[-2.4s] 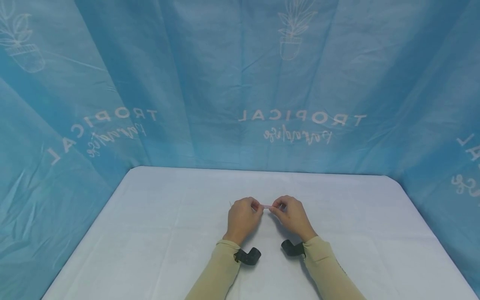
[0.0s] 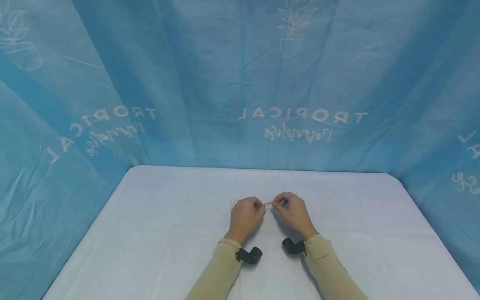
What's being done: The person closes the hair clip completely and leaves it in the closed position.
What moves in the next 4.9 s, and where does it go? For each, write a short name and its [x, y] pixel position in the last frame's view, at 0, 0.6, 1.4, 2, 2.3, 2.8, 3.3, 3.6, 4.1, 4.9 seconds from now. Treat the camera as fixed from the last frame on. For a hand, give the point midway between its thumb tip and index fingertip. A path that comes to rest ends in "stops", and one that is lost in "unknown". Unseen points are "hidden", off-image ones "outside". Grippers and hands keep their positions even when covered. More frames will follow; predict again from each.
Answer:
pink snap hair clip: [268, 203] [270, 202] [273, 202] [273, 206] [273, 206] [273, 207] [274, 209] stops
left hand: [263, 207] [267, 208] [271, 208] [272, 210] [272, 210] [272, 212] [273, 213] [273, 214] [273, 215] [267, 210]

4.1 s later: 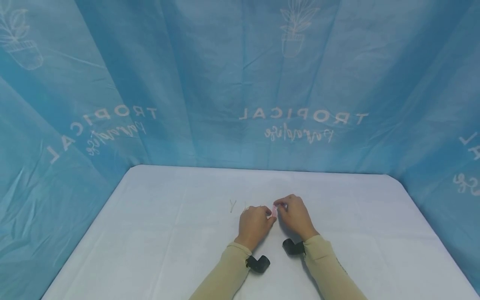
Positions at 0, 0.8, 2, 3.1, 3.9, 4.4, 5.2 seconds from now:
left hand: [274, 215] [268, 210] [250, 213] [251, 215] [252, 216] [252, 214] [252, 208]
right hand: [279, 205] [278, 203] [267, 207] [263, 210] [262, 209] [263, 207] [264, 205]

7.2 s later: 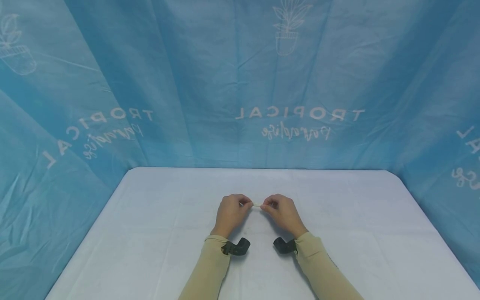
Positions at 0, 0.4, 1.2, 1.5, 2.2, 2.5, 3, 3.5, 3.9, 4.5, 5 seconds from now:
left hand: [253, 204] [253, 204] [254, 204] [253, 206] [253, 208] [253, 208] [253, 207] [254, 206] [256, 206] [260, 208] [265, 212]
right hand: [264, 207] [265, 206] [266, 206] [266, 206] [266, 207] [266, 207] [266, 205] [267, 202] [267, 201] stops

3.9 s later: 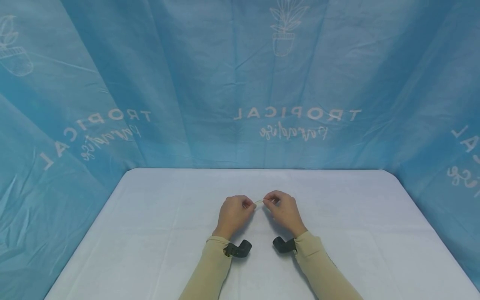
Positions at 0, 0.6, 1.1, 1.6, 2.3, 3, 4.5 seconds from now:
pale green snap hair clip: [259, 202] [261, 202] [265, 205] [265, 206] stops
left hand: [254, 206] [258, 208] [263, 212] [264, 211] [265, 215] [265, 214] [250, 202]

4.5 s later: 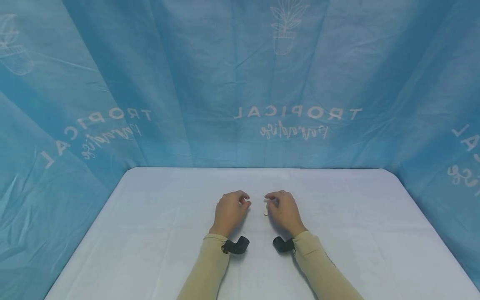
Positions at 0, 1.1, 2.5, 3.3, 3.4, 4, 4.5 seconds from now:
left hand: [250, 201] [235, 201] [240, 212] stops
right hand: [269, 200] [249, 204] stops

